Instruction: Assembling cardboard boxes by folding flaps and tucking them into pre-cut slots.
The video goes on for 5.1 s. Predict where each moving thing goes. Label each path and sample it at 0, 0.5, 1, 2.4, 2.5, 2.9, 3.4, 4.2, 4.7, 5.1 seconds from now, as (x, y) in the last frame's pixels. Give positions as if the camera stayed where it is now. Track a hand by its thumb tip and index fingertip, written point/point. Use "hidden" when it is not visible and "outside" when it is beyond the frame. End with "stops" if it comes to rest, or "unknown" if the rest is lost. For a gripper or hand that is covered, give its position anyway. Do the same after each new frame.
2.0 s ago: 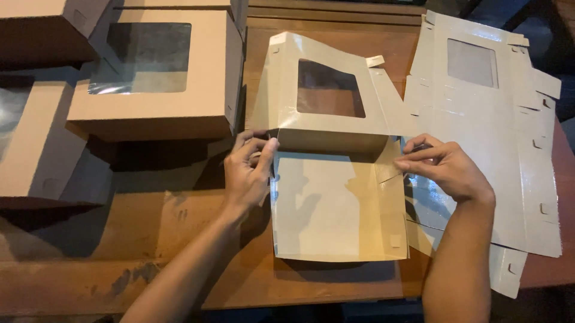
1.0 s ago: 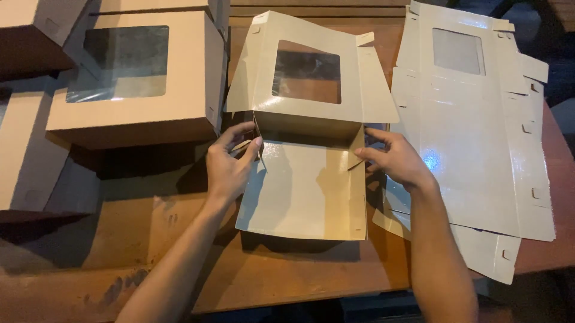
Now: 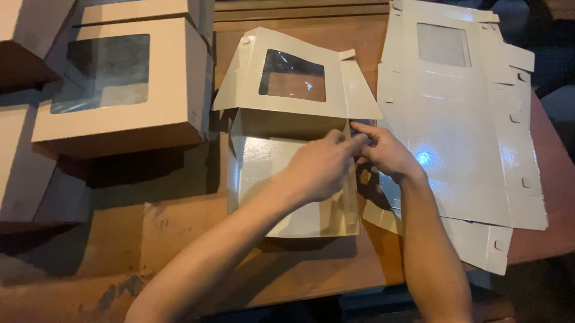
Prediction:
cardboard box with window lid: (292, 130) (292, 131) (286, 131) (289, 131) (289, 131) (291, 131) (291, 131) (290, 131) (290, 130) (306, 136)
left hand: (347, 163)/(358, 151) (344, 155)/(353, 142) (338, 144)/(340, 136) (345, 146)/(346, 137) (349, 146)/(349, 137) (350, 146)/(345, 137) (351, 152)/(351, 143) (342, 133)/(339, 139) (338, 140)/(335, 146) (287, 131)/(274, 140)
right hand: (348, 147)/(349, 128) (351, 154)/(352, 129) (350, 150)/(351, 134) (353, 142)/(355, 132) (354, 142)/(355, 130) (357, 133)/(357, 128) (353, 130)/(352, 128) (350, 138)/(354, 124) (347, 139)/(351, 130) (357, 140)/(361, 136)

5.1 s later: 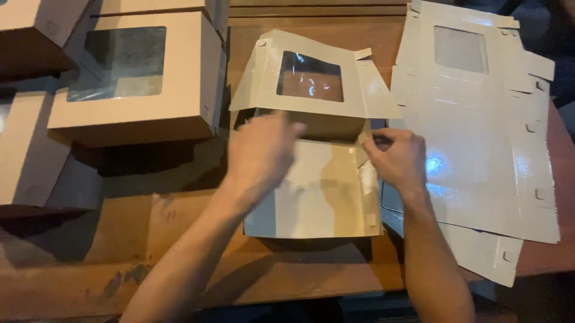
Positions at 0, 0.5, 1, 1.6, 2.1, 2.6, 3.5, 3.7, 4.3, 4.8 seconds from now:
cardboard box with window lid: (313, 133) (314, 136) (310, 133) (320, 141) (321, 144) (323, 143) (320, 146) (320, 146) (319, 147) (308, 146)
left hand: (294, 127)/(281, 135) (256, 130)/(253, 139) (255, 140)/(256, 146) (258, 156)/(260, 151) (258, 162)/(266, 155) (261, 153)/(264, 151) (257, 154)/(261, 158) (256, 152)/(261, 157) (255, 152)/(259, 157) (248, 150)/(253, 158)
right hand: (365, 139)/(368, 135) (369, 137)/(376, 132) (289, 171)/(296, 157) (264, 158)/(270, 146) (273, 152)/(269, 142) (264, 156)/(268, 143) (264, 162)/(266, 143) (265, 159)/(265, 142) (264, 165)/(263, 146) (248, 179)/(250, 154)

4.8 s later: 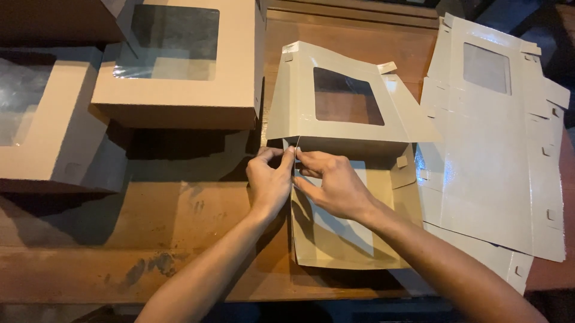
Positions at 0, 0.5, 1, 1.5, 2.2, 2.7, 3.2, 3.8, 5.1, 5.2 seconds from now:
cardboard box with window lid: (354, 151) (356, 151) (356, 152) (359, 151) (354, 156) (353, 153) (343, 158) (358, 148) (374, 155) (374, 155)
left hand: (292, 149)/(294, 157) (291, 144)/(293, 149) (294, 145)/(294, 151) (297, 149)/(297, 155) (296, 153)/(294, 157) (299, 158)/(292, 158) (284, 154)/(281, 157) (307, 155)/(284, 130) (329, 143)/(254, 77) (325, 112)/(295, 61)
right hand: (291, 178)/(292, 153) (302, 182)/(304, 142) (302, 193)/(303, 148) (306, 152)/(307, 146) (302, 158)/(298, 153) (308, 185)/(307, 174) (418, 118)/(426, 134) (421, 130)/(425, 130) (489, 150)/(500, 137) (485, 148)/(491, 143)

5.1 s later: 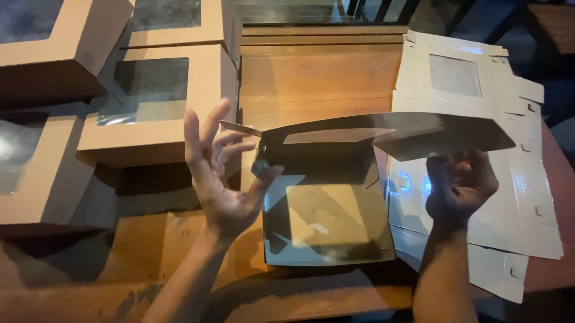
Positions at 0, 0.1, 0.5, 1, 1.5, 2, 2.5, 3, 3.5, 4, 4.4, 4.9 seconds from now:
cardboard box with window lid: (325, 170) (326, 171) (314, 168) (305, 171) (316, 173) (321, 173) (317, 175) (319, 167) (320, 168) (317, 161) (333, 140) (319, 128)
left hand: (276, 164)/(190, 117) (267, 138)/(224, 100) (234, 100)/(243, 82) (237, 117)/(236, 100) (253, 133)/(267, 110) (248, 121)/(258, 117) (243, 119)/(250, 125) (267, 125)/(248, 103) (276, 122)/(260, 84) (261, 101)/(251, 92) (306, 132)/(278, 103) (334, 160)/(324, 132)
right hand: (441, 154)/(451, 141) (438, 153)/(446, 148) (425, 153)/(427, 166) (422, 158)/(446, 162) (454, 180)/(472, 194) (449, 184)/(469, 184) (450, 190)/(449, 196) (427, 184)/(439, 184) (409, 177)/(476, 196) (377, 185)/(405, 202) (341, 191)/(354, 191) (327, 150)/(350, 148)

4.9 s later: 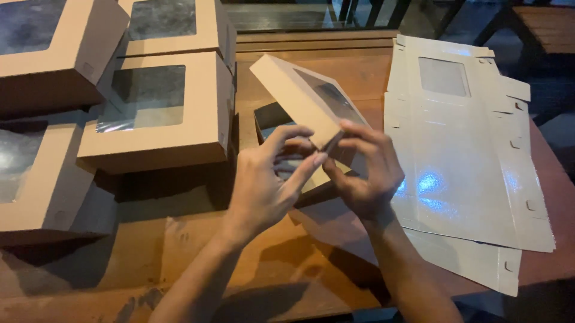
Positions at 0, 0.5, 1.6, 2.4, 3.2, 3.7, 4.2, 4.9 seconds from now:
cardboard box with window lid: (310, 130) (303, 117) (309, 124) (307, 127) (308, 126) (309, 126) (304, 122) (302, 123)
left hand: (324, 160)/(315, 134) (306, 136)/(302, 128) (318, 152)/(300, 148) (317, 151)/(298, 147) (313, 151)/(290, 143) (311, 148)/(292, 140) (312, 146)/(293, 136) (325, 157)/(302, 138)
right hand: (318, 151)/(341, 148) (316, 149)/(328, 135) (337, 147)/(331, 145) (332, 147)/(331, 140) (332, 145)/(333, 146) (330, 147)/(332, 146) (324, 157)/(328, 148) (322, 161)/(350, 137)

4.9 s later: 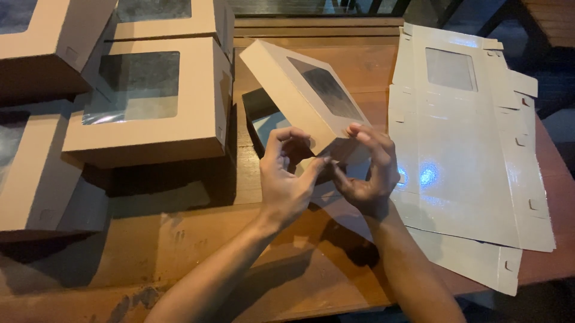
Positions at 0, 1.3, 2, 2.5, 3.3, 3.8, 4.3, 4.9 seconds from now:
cardboard box with window lid: (307, 118) (333, 118) (336, 159) (293, 148) (315, 129) (335, 120) (340, 122) (339, 127)
left hand: (331, 156)/(307, 135) (289, 127)/(282, 114) (256, 142)/(285, 104) (205, 112)/(191, 86) (282, 124)/(289, 107) (311, 151)/(331, 134) (315, 140)/(317, 135) (327, 149)/(328, 143)
right hand: (328, 160)/(359, 135) (399, 121)/(409, 106) (425, 105)/(427, 123) (368, 128)/(378, 126) (360, 125)/(372, 105) (360, 154)/(362, 136) (341, 154)/(351, 138) (339, 154)/(352, 143)

